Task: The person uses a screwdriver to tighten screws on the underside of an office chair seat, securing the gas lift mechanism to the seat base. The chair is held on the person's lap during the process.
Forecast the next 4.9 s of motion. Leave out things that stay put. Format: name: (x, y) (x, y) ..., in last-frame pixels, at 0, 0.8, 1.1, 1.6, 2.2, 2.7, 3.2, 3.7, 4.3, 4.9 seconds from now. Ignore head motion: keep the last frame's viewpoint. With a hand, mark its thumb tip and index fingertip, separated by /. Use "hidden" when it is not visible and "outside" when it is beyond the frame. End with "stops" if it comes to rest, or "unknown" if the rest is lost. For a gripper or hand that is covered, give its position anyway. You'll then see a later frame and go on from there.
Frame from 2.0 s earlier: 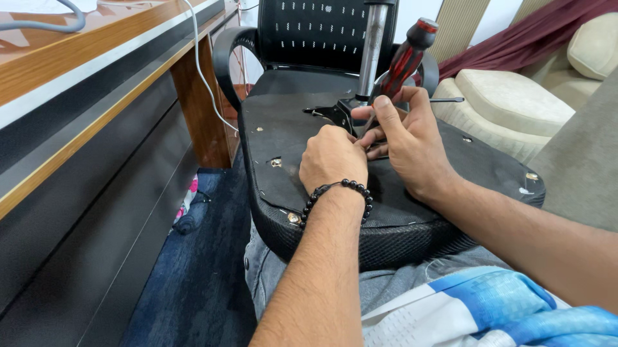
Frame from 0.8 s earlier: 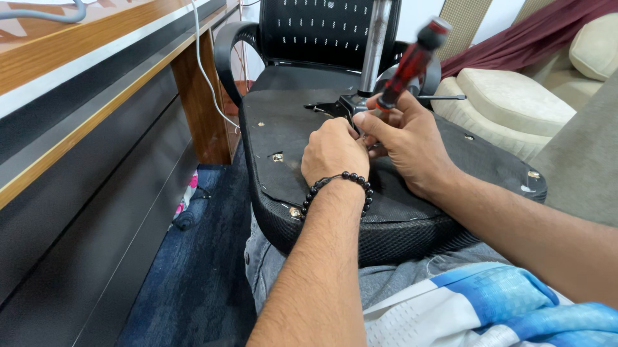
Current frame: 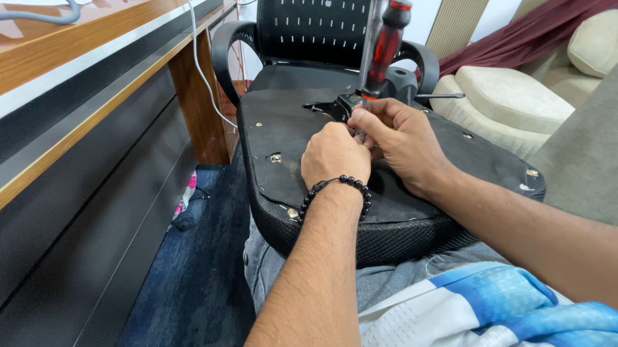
red and black screwdriver: (377, 73) (375, 82) (372, 83) (366, 80) (364, 80) (380, 73) (385, 77) (388, 73) (388, 75) (366, 78)

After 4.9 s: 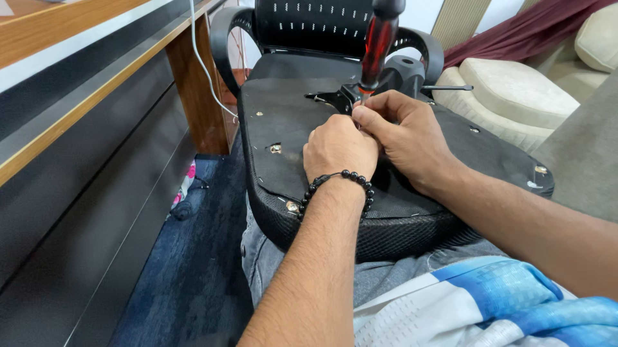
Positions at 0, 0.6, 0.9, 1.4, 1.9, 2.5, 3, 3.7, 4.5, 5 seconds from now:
red and black screwdriver: (372, 67) (404, 67) (400, 66) (362, 62) (375, 58) (367, 58) (372, 55) (375, 59) (381, 59) (368, 55)
left hand: (365, 120)/(356, 139) (368, 129)/(354, 131) (366, 126)/(357, 136) (364, 122)/(352, 133) (360, 120)/(356, 124) (365, 119)/(354, 128) (364, 120)/(355, 132) (367, 117)/(359, 126) (364, 122)/(356, 126) (362, 124)/(356, 132)
right hand: (359, 110)/(355, 113) (371, 106)/(360, 101) (367, 109)/(359, 100) (355, 105)/(345, 115) (360, 102)/(360, 103) (360, 101)/(357, 103) (362, 98)/(353, 106) (364, 100)/(361, 100) (368, 99)/(365, 100) (365, 99)/(360, 96)

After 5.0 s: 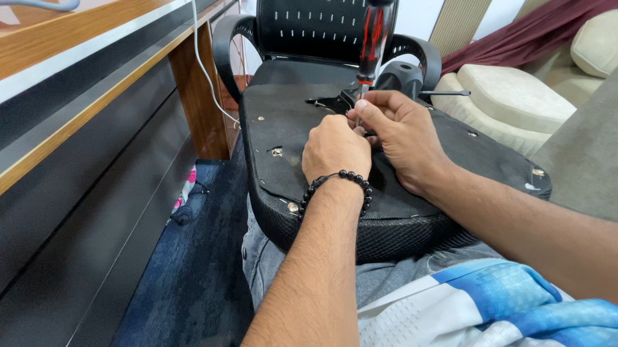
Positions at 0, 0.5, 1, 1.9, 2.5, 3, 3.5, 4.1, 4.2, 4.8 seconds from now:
red and black screwdriver: (367, 62) (369, 72) (382, 62) (373, 70) (377, 62) (380, 64) (384, 63) (368, 65) (370, 63) (390, 62)
right hand: (364, 104)/(359, 101) (355, 109)/(350, 113) (365, 103)/(364, 101) (357, 107)/(350, 110) (367, 103)/(362, 99) (367, 98)/(353, 103) (364, 103)/(372, 103) (363, 103)/(351, 106) (362, 103)/(353, 106) (369, 101)/(357, 98)

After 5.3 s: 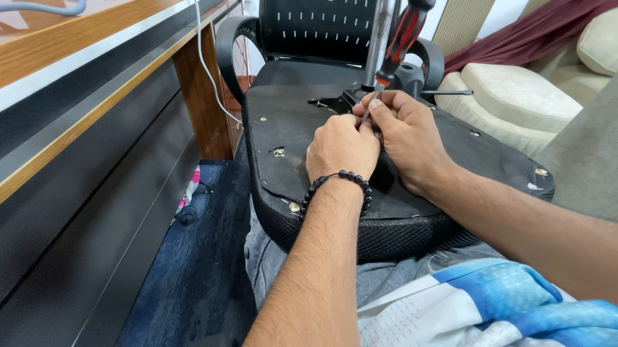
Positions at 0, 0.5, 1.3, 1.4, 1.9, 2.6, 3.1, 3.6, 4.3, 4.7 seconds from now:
red and black screwdriver: (389, 64) (387, 63) (383, 58) (374, 59) (386, 58) (371, 59) (373, 59) (387, 65) stops

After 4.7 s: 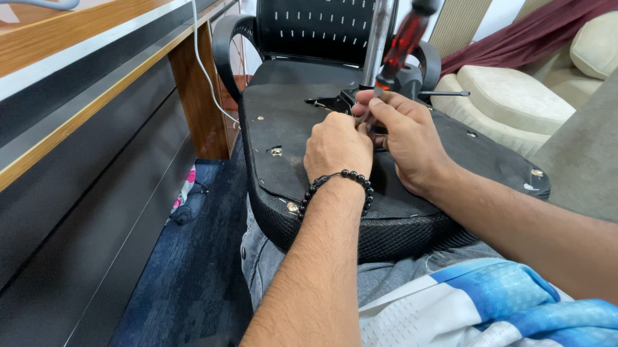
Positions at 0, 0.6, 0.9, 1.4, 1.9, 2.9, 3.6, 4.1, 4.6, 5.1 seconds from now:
red and black screwdriver: (391, 67) (389, 65) (378, 67) (375, 72) (378, 73) (391, 69) (369, 71) (394, 73) (375, 71) (388, 77)
right hand: (377, 101)/(361, 101) (375, 99)/(360, 100) (363, 103)/(360, 109) (360, 107)/(360, 116) (361, 107)/(353, 118) (369, 103)/(359, 102) (365, 107)/(351, 108) (369, 104)/(360, 99) (361, 106)/(361, 111) (361, 106)/(366, 112)

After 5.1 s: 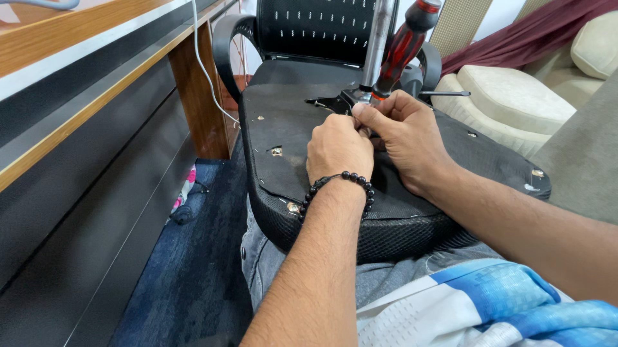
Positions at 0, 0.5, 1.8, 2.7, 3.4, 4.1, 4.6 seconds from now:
red and black screwdriver: (388, 77) (366, 71) (386, 77) (362, 73) (359, 73) (372, 74) (375, 74)
right hand: (361, 106)/(366, 113) (360, 104)/(351, 110) (358, 109)/(366, 116) (359, 107)/(345, 105) (364, 108)/(350, 109) (357, 107)/(357, 113) (361, 108)/(359, 113)

